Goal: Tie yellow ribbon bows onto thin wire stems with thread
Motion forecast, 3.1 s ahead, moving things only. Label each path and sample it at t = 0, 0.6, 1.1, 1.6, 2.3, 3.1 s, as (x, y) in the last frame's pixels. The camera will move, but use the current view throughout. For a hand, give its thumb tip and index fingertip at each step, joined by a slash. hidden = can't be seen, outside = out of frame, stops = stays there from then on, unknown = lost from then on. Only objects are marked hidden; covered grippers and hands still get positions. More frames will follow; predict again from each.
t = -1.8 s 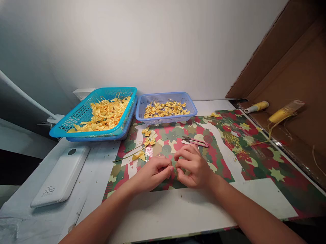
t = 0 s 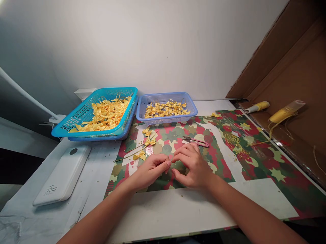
pink thread snips: (196, 142) (196, 142) (196, 142) (196, 142) (192, 142) (178, 156)
needle with thin yellow thread: (171, 162) (172, 163) (172, 163) (172, 160) (173, 160) (170, 155)
left hand: (171, 161)/(163, 175) (170, 159)/(161, 171) (169, 159)/(160, 170) (168, 160)/(156, 169) (170, 156)/(172, 165) (168, 154)/(173, 161)
right hand: (175, 168)/(173, 166) (177, 164)/(177, 168) (178, 163)/(178, 168) (180, 156)/(180, 161) (190, 143)/(193, 145) (179, 150)/(181, 162)

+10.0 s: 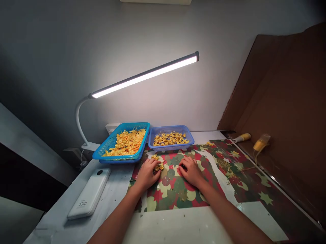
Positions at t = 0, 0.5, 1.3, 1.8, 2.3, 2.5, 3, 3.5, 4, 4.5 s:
yellow ribbon bow: (152, 177) (152, 177) (152, 177) (152, 177) (152, 177) (152, 177) (155, 179) (157, 181) (170, 170) (172, 170)
left hand: (159, 171)/(162, 166) (163, 179)/(165, 174) (155, 167)/(156, 167) (166, 174)/(165, 168) (156, 163)/(157, 163) (157, 164)/(158, 164) (171, 173)/(170, 177) (155, 183)/(156, 180) (169, 173)/(166, 176) (168, 167)/(167, 173)
right hand: (181, 166)/(180, 169) (181, 168)/(180, 170) (167, 176)/(168, 176) (171, 166)/(171, 170) (164, 180)/(164, 181) (165, 179)/(168, 179) (169, 173)/(171, 180) (174, 168)/(174, 169) (173, 171)/(172, 175) (175, 170)/(174, 173)

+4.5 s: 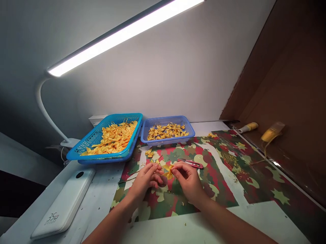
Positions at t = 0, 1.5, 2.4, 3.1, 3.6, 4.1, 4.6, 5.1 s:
needle with thin yellow thread: hidden (176, 170) (172, 174) (175, 170) (171, 173) stops
left hand: (164, 166)/(163, 172) (169, 175)/(169, 174) (167, 178)/(166, 165) (164, 171)/(166, 169) (165, 177)/(167, 164) stops
right hand: (173, 170)/(171, 173) (177, 165)/(176, 168) (173, 175)/(172, 180) (177, 170)/(175, 174) (173, 175)/(172, 181) stops

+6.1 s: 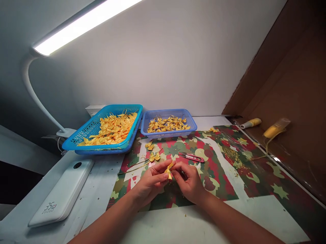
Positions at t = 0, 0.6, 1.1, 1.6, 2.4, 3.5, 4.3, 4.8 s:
yellow ribbon bow: (170, 169) (171, 170) (167, 172) (170, 173) (168, 174) (171, 173) (172, 176) (172, 176)
needle with thin yellow thread: hidden hidden hidden (183, 157) (174, 162) stops
left hand: (170, 175)/(172, 162) (170, 171)/(170, 161) (174, 174)/(174, 161) (176, 178)/(176, 165) (149, 164)/(150, 159) (167, 173)/(165, 172) (124, 140)/(126, 136) (111, 136)/(112, 134)
right hand: (172, 171)/(171, 176) (172, 167)/(170, 172) (172, 168)/(168, 171) (191, 150)/(189, 154) (178, 157)/(177, 158) (178, 157)/(177, 157) (177, 158)/(177, 162) (177, 158)/(176, 162)

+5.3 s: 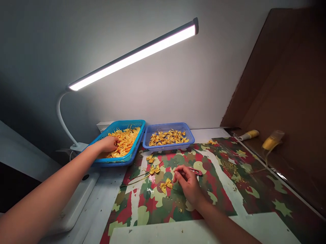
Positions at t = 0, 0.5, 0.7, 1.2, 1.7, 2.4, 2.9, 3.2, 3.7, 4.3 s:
yellow ribbon bow: (166, 186) (166, 186) (166, 186) (166, 186) (166, 186) (166, 186) (163, 179) (160, 178) (162, 179) (163, 180)
needle with thin yellow thread: (175, 173) (174, 173) (174, 173) (171, 179) (169, 181) (167, 182) hidden hidden hidden hidden
small metal bell: hidden hidden (112, 129) (162, 174) (167, 180) (170, 189) (169, 187) (168, 184) (168, 186) (171, 194)
left hand: (115, 148)/(118, 147) (121, 145)/(116, 143) (118, 127)/(114, 129) (162, 170)/(163, 168) (166, 179)/(165, 179) (168, 183)/(168, 179) (167, 182)/(165, 182) (167, 181)/(164, 181) (167, 184)/(164, 185) (168, 185)/(164, 186)
right hand: (175, 170)/(175, 175) (174, 171)/(174, 175) (174, 172)/(174, 176) (172, 180)/(170, 184) (170, 182)/(168, 185) (170, 179)/(168, 184) (171, 179)/(167, 179) (171, 181)/(172, 189) (170, 184)/(175, 194) (170, 185)/(174, 195)

